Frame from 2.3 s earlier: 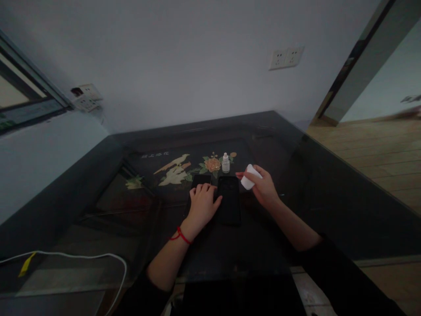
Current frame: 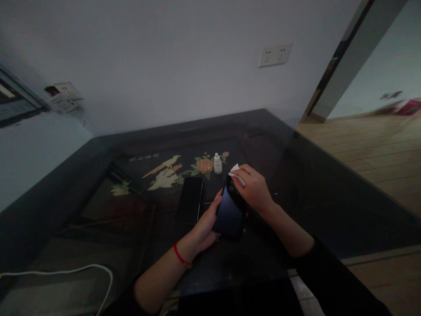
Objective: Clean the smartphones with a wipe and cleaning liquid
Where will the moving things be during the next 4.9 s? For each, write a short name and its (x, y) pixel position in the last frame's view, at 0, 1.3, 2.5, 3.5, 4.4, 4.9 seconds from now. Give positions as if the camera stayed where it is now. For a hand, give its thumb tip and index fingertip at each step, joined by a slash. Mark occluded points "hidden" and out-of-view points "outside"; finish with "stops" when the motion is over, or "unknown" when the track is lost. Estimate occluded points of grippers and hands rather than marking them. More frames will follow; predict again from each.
black phone case: (231, 208) (225, 197) (218, 193) (218, 194) (215, 190) (222, 198)
white wipe: (236, 173) (216, 202) (218, 210) (221, 189) (212, 213) (237, 180)
left hand: (222, 196)/(225, 188) (211, 191)/(225, 187) (204, 186)/(218, 184) (204, 187)/(217, 183) (203, 185)/(214, 184) (210, 191)/(216, 182)
right hand: (235, 177)/(228, 177) (222, 203)/(217, 204) (220, 214)/(217, 217) (223, 197)/(218, 197) (217, 214)/(211, 214) (233, 180)/(231, 181)

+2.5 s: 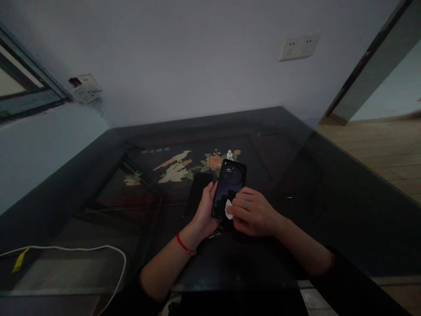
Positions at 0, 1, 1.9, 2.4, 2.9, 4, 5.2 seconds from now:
black phone case: (229, 191) (230, 192) (227, 188) (233, 197) (238, 200) (239, 202) (228, 192)
white wipe: (229, 209) (234, 188) (223, 211) (250, 180) (258, 178) (261, 178) (249, 216)
left hand: (215, 183)/(229, 182) (215, 184)/(228, 181) (214, 182)/(225, 182) (221, 188)/(228, 180) (227, 191)/(231, 183) (228, 192)/(229, 183) (216, 183)/(220, 174)
right hand: (232, 213)/(228, 216) (235, 196)/(230, 195) (229, 213)/(222, 213) (246, 179)/(243, 180) (252, 176)/(254, 181) (256, 174)/(256, 178) (243, 210)/(249, 216)

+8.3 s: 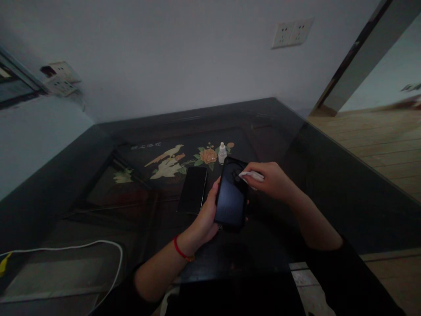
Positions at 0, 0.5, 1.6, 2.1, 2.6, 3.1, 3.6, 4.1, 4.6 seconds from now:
black phone case: (232, 194) (236, 198) (237, 197) (233, 192) (235, 195) (233, 193) (231, 191) (225, 183) (220, 182)
white wipe: (251, 176) (250, 169) (243, 180) (231, 193) (236, 178) (232, 185) (234, 182) (232, 193) (234, 200)
left hand: (219, 182)/(228, 176) (222, 183)/(232, 178) (223, 184)/(233, 176) (217, 181)/(231, 176) (217, 182)/(232, 176) (215, 179)/(231, 174) (213, 178)/(229, 173) (214, 181)/(229, 181) (208, 180)/(230, 180)
right hand: (242, 177)/(241, 179) (244, 168)/(243, 171) (235, 181)/(234, 185) (228, 202)/(222, 203) (234, 187)/(227, 187) (234, 193)/(228, 194) (235, 190)/(229, 190) (233, 201)/(225, 200) (233, 209)/(226, 206)

